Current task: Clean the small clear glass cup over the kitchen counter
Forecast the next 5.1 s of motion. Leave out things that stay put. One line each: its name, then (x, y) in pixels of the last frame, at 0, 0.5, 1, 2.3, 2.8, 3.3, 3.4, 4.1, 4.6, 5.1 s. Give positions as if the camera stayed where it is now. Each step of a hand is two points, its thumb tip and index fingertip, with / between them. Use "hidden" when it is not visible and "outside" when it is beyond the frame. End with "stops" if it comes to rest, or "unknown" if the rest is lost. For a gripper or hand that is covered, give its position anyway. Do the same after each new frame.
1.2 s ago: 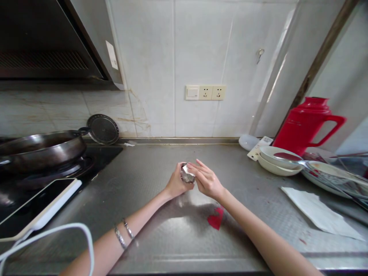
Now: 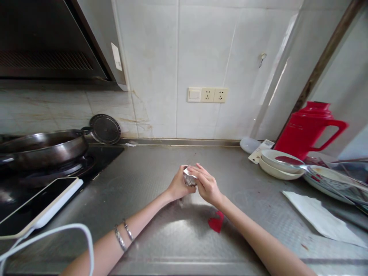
small clear glass cup: (190, 179) (188, 177) (189, 174) (188, 171) (188, 170) (191, 172) (192, 172) (189, 173) (189, 174) (189, 177)
small folded white tissue: (187, 172) (187, 171) (192, 167) (192, 161) (194, 162) (196, 161) (196, 161) (193, 163) (198, 159) (187, 167)
left hand: (195, 189)/(191, 169) (195, 186)/(189, 169) (195, 185)/(189, 169) (196, 180)/(191, 168) (196, 183)/(190, 161) (198, 184)/(191, 163) (199, 184)/(192, 165) (199, 184)/(190, 167) (198, 186)/(190, 166) (196, 187)/(191, 167)
right hand: (197, 178)/(187, 173) (198, 179)/(188, 172) (200, 175)/(192, 168) (196, 166)/(189, 162) (192, 173)/(188, 162) (195, 164)/(191, 164) (195, 164)/(191, 164) (196, 163)/(190, 167) (200, 163)/(196, 165) (196, 173)/(186, 170)

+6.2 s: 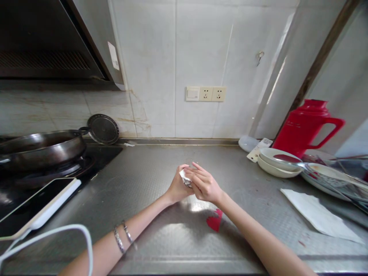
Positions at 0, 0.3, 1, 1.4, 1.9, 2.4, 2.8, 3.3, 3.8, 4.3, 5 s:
small clear glass cup: (187, 180) (189, 178) (186, 174) (189, 175) (188, 174) (189, 173) (188, 173) (188, 175) (189, 176) (189, 173) (187, 172)
small folded white tissue: (184, 175) (187, 169) (188, 164) (191, 164) (192, 164) (193, 164) (190, 164) stops
left hand: (198, 190)/(190, 168) (196, 189)/(190, 168) (195, 185)/(188, 166) (199, 186)/(191, 167) (199, 184)/(192, 167) (199, 183)/(192, 168) (198, 182)/(191, 169) (197, 183)/(191, 171) (197, 183)/(192, 171) (197, 183)/(192, 169) (196, 179)/(191, 169)
right hand: (194, 181)/(182, 176) (197, 177)/(185, 172) (196, 173)/(188, 166) (198, 171)/(190, 165) (199, 169)/(191, 166) (199, 168)/(192, 165) (197, 171)/(190, 167) stops

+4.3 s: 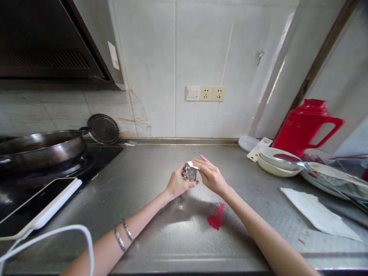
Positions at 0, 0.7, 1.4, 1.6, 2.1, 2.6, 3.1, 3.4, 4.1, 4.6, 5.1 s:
small folded white tissue: (191, 164) (190, 166) (183, 176) (188, 167) (187, 170) (190, 169) (189, 167) (192, 161) (188, 161) (192, 160) (192, 162)
left hand: (198, 182)/(193, 169) (197, 179)/(191, 169) (194, 178)/(189, 171) (196, 178)/(190, 171) (196, 179)/(191, 172) (196, 176)/(193, 169) (197, 177)/(193, 171) (196, 174)/(192, 172) (194, 171)/(193, 172) (197, 186)/(185, 156) (198, 186)/(188, 163)
right hand: (200, 171)/(190, 167) (200, 173)/(189, 168) (195, 180)/(183, 176) (201, 175)/(188, 170) (200, 176)/(187, 172) (200, 175)/(190, 171) (199, 173)/(189, 168) (198, 168)/(191, 161) (186, 186)/(188, 161) (187, 177)/(187, 162) (197, 162)/(192, 168)

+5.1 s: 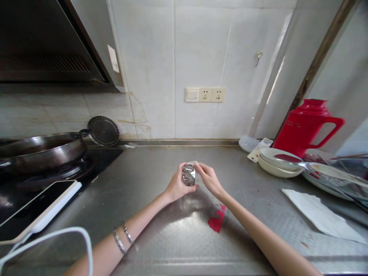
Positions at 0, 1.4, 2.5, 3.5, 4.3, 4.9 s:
small folded white tissue: (191, 163) (191, 166) (189, 167) (184, 174) (191, 166) (193, 164)
left hand: (198, 187)/(188, 164) (198, 188)/(189, 168) (197, 184)/(187, 167) (196, 185)/(189, 169) (198, 181)/(191, 172) (198, 182)/(193, 171)
right hand: (196, 164)/(191, 169) (198, 171)/(189, 167) (197, 174)/(188, 168) (195, 180)/(183, 176) (198, 173)/(191, 168) (198, 168)/(191, 164)

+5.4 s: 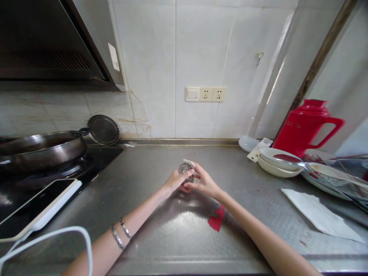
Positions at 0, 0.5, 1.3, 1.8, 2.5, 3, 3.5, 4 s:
left hand: (194, 171)/(194, 173) (196, 189)/(190, 159) (194, 186)/(189, 166) (194, 187)/(189, 165) (193, 185)/(187, 167) (194, 186)/(188, 166) (193, 185)/(187, 164) (193, 183)/(184, 164)
right hand: (186, 185)/(186, 162) (188, 175)/(188, 164) (192, 173)/(183, 167) (196, 169)/(188, 166) (190, 168)/(184, 171) (192, 167)/(187, 171) (193, 166)/(190, 170) (192, 164)/(186, 166)

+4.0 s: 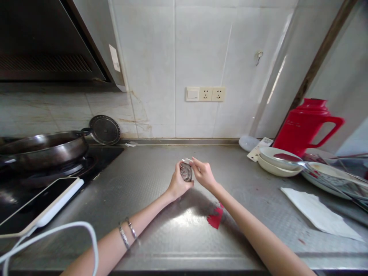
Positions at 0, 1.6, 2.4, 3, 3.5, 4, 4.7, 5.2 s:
small folded white tissue: (187, 161) (180, 168) (187, 163) (188, 160) (188, 160) (185, 161) (184, 169) (187, 168)
right hand: (192, 163)/(186, 165) (190, 173)/(179, 169) (194, 168)/(184, 162) (195, 167)/(187, 162) (195, 165)/(187, 160) (192, 168)/(182, 162) (194, 174)/(183, 169) (196, 174)/(185, 169)

